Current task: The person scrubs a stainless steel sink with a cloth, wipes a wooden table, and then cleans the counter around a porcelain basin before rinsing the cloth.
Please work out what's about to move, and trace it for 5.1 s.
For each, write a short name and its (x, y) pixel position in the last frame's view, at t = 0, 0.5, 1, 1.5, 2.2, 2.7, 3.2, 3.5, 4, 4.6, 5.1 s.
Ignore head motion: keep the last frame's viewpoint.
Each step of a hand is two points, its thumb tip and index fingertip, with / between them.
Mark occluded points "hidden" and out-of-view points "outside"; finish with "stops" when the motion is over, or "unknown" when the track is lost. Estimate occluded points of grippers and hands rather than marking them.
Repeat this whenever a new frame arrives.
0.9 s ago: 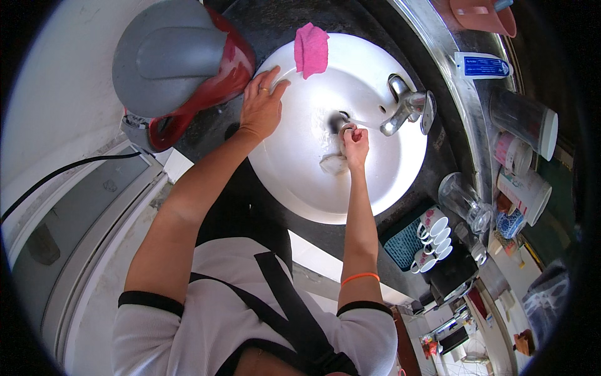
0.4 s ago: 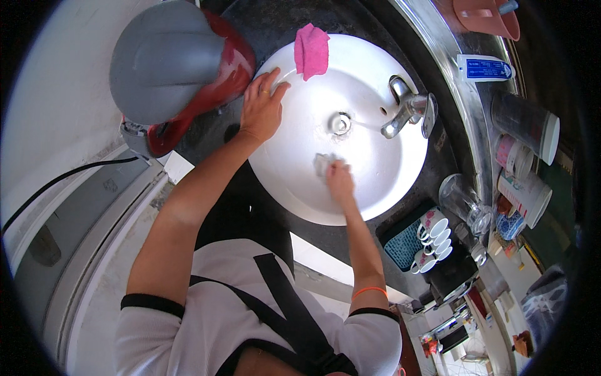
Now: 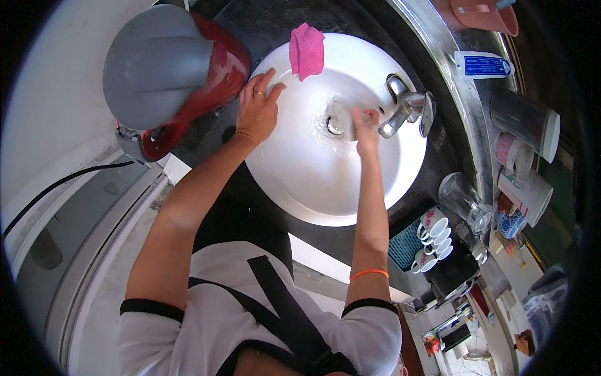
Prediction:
thin grey-white cloth: (342, 119) (353, 120) (362, 135) (353, 124) (305, 120) (339, 123) (349, 128) (345, 121) (339, 119) (346, 128) (343, 123)
left hand: (273, 102)/(283, 87) (327, 132)/(329, 109) (362, 116)/(355, 111) (354, 110)/(347, 94) (291, 114)/(293, 112) (331, 111)/(332, 109) (337, 113)/(342, 103) (335, 122)/(347, 110) (337, 101)/(348, 110) (347, 108)/(345, 111) (347, 113)/(349, 122)
right hand: (350, 113)/(359, 111) (369, 123)/(371, 116) (381, 135)/(376, 135) (371, 123)/(368, 116) (317, 104)/(318, 103) (349, 132)/(348, 139) (361, 140)/(362, 143) (363, 112)/(359, 106) (322, 123)/(327, 120) (357, 126)/(364, 127) (353, 123)/(348, 125)

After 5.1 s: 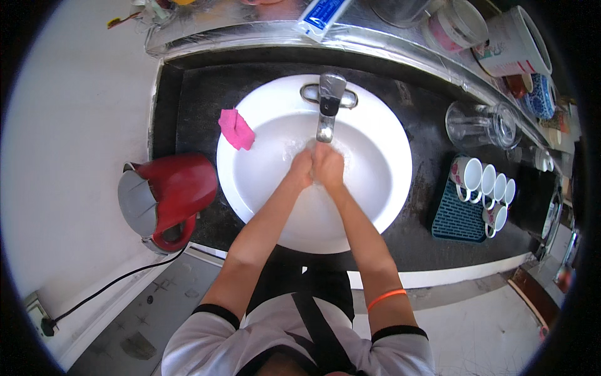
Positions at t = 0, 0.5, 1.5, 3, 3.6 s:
thin grey-white cloth: (314, 152) (309, 149) (322, 216) (321, 226) (314, 191)
left hand: (313, 142)/(322, 147) (296, 140)/(298, 138) (317, 210)/(334, 212) (347, 228)/(353, 228) (325, 207)/(315, 195)
right hand: (317, 148)/(318, 151) (323, 145)/(328, 132) (310, 203)/(306, 201) (295, 209)/(294, 203) (321, 168)/(323, 162)

